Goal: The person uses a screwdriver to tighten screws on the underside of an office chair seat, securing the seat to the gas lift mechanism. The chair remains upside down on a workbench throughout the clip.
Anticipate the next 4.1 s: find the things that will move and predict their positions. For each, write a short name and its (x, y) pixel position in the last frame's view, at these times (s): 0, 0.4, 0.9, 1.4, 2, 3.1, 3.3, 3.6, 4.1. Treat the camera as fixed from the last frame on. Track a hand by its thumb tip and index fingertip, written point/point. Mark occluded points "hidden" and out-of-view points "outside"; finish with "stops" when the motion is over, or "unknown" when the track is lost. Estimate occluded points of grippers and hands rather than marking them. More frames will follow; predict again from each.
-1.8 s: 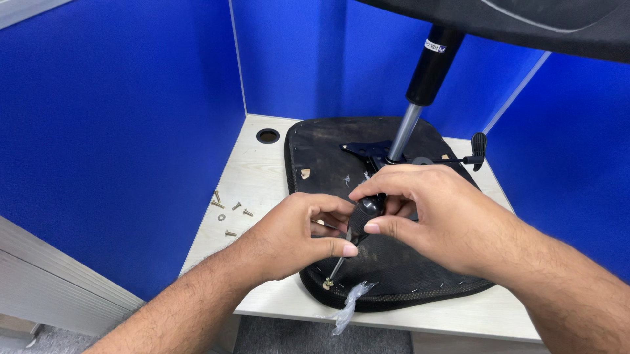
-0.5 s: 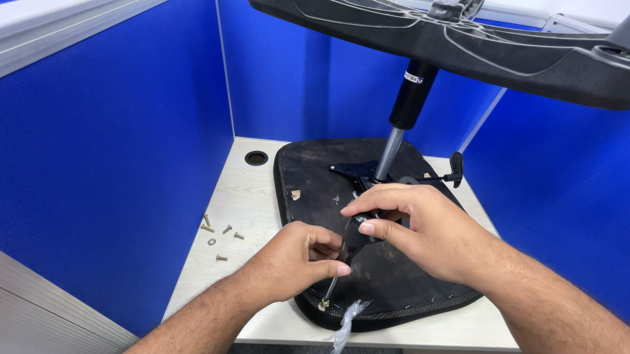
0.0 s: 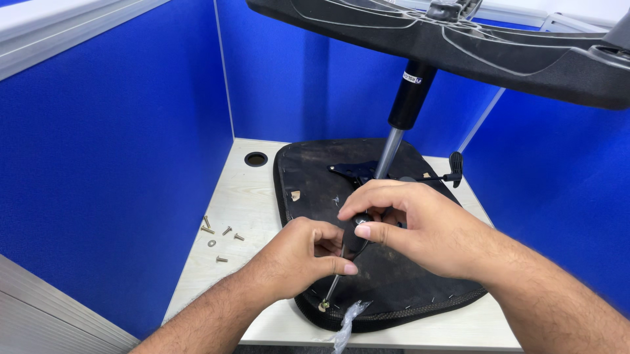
left hand: (355, 273)/(344, 265) (354, 276)/(342, 265) (350, 276)/(343, 261) (351, 284)/(344, 263) (356, 276)/(350, 252) (356, 263)/(346, 244) (351, 263)/(345, 241) (348, 264)/(342, 244) (347, 265)/(339, 243)
right hand: (350, 230)/(337, 219) (351, 241)/(348, 223) (351, 247)/(349, 223) (347, 246)/(351, 225) (353, 248)/(355, 223) (356, 236)/(342, 207) (360, 236)/(333, 207) (353, 232)/(336, 207) (347, 236)/(337, 212)

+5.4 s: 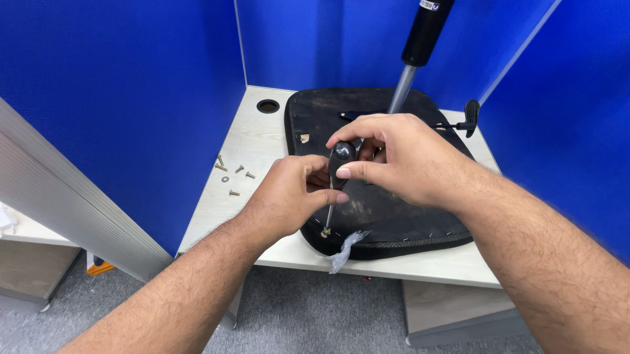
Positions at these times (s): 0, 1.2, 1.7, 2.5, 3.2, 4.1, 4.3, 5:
black-handled screwdriver: (336, 184) (342, 186) (347, 187) (347, 185) (344, 186) (345, 190) (345, 190) (350, 189)
left hand: (346, 198)/(339, 183) (345, 204)/(343, 190) (349, 205)/(342, 195) (347, 203)/(342, 196) (350, 205)/(341, 194) (350, 208)/(341, 192) (351, 208)/(343, 192) (352, 207)/(349, 185)
right hand: (339, 174)/(333, 144) (338, 166)/(333, 149) (342, 169)/(340, 142) (357, 177)/(341, 149) (348, 174)/(352, 149) (352, 186)/(344, 154) (356, 183)/(343, 152) (353, 181)/(358, 155)

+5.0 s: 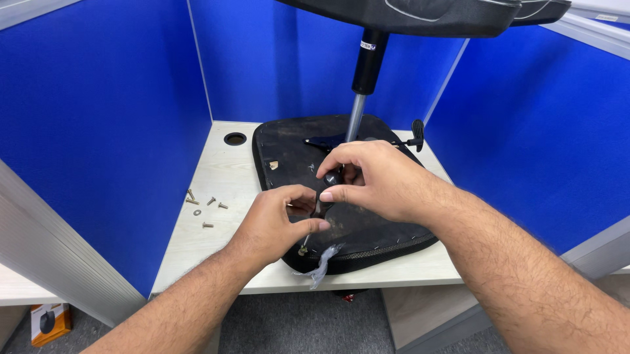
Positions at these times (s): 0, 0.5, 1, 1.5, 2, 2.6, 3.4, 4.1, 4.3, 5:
left hand: (325, 225)/(320, 205) (329, 226)/(320, 206) (324, 222)/(321, 205) (318, 214)/(317, 199) (317, 209)/(316, 198) (313, 209)/(317, 199) (319, 220)/(314, 203) (319, 218)/(316, 205) (317, 217)/(317, 203) (319, 223)/(315, 206)
right hand: (322, 201)/(324, 178) (323, 200)/(323, 178) (324, 196)/(317, 175) (314, 185)/(314, 170) (318, 176)/(307, 160) (321, 177)/(315, 158) (319, 182)/(318, 168) (318, 184)/(321, 170) (319, 182)/(310, 165) (321, 188)/(325, 173)

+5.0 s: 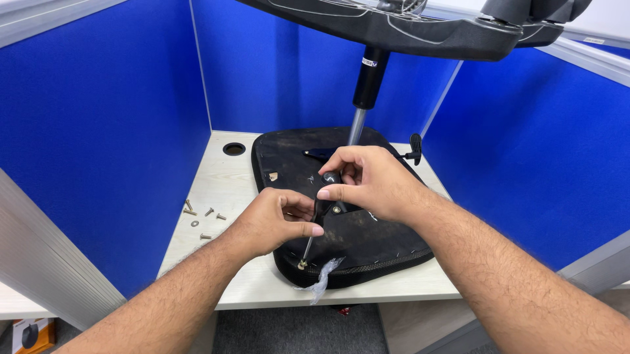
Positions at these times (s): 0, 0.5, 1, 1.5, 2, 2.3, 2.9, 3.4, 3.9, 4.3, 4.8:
right hand: (322, 196)/(326, 181) (322, 196)/(322, 180) (320, 196)/(321, 180) (323, 195)/(319, 180) (324, 197)/(321, 178) (320, 203)/(330, 184) (319, 210)/(336, 189) (319, 206)/(331, 187) (324, 204)/(329, 187) (323, 203)/(319, 180) (324, 201)/(319, 178)

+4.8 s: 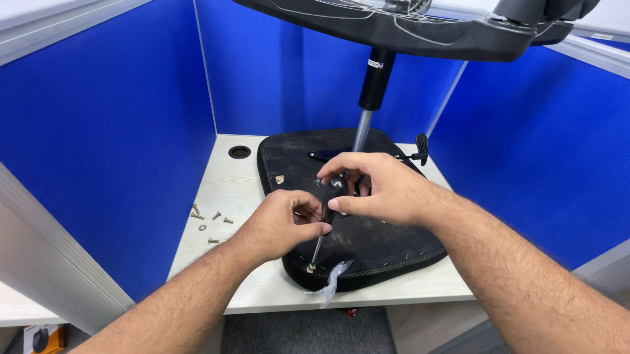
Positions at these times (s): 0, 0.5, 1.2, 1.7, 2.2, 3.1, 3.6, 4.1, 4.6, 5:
right hand: (330, 207)/(324, 183) (332, 210)/(324, 181) (332, 190)/(323, 175) (324, 195)/(319, 177) (326, 200)/(319, 176) (322, 204)/(346, 190) (334, 195)/(319, 178) (316, 208)/(344, 194) (328, 202)/(321, 181) (321, 197)/(314, 177)

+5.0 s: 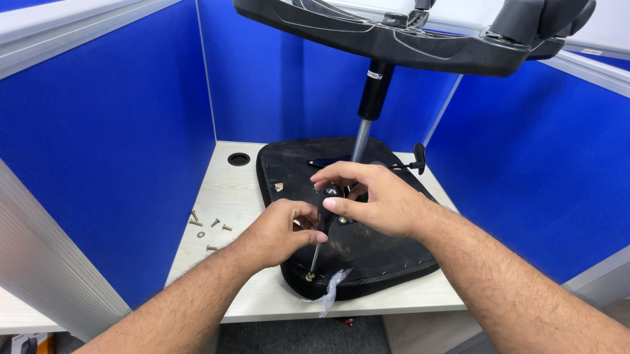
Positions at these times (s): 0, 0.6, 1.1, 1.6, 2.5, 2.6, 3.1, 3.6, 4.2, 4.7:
black-handled screwdriver: (323, 223) (328, 230) (328, 232) (329, 225) (325, 228) (326, 228) (323, 226) (322, 228) (323, 232) (328, 236)
right hand: (321, 205)/(314, 186) (322, 220)/(354, 202) (324, 220)/(349, 205) (322, 196)/(338, 191) (324, 212)/(325, 192) (329, 210)/(328, 193) (322, 207)/(341, 197) (324, 212)/(327, 196) (317, 221)/(318, 193) (318, 230)/(348, 208)

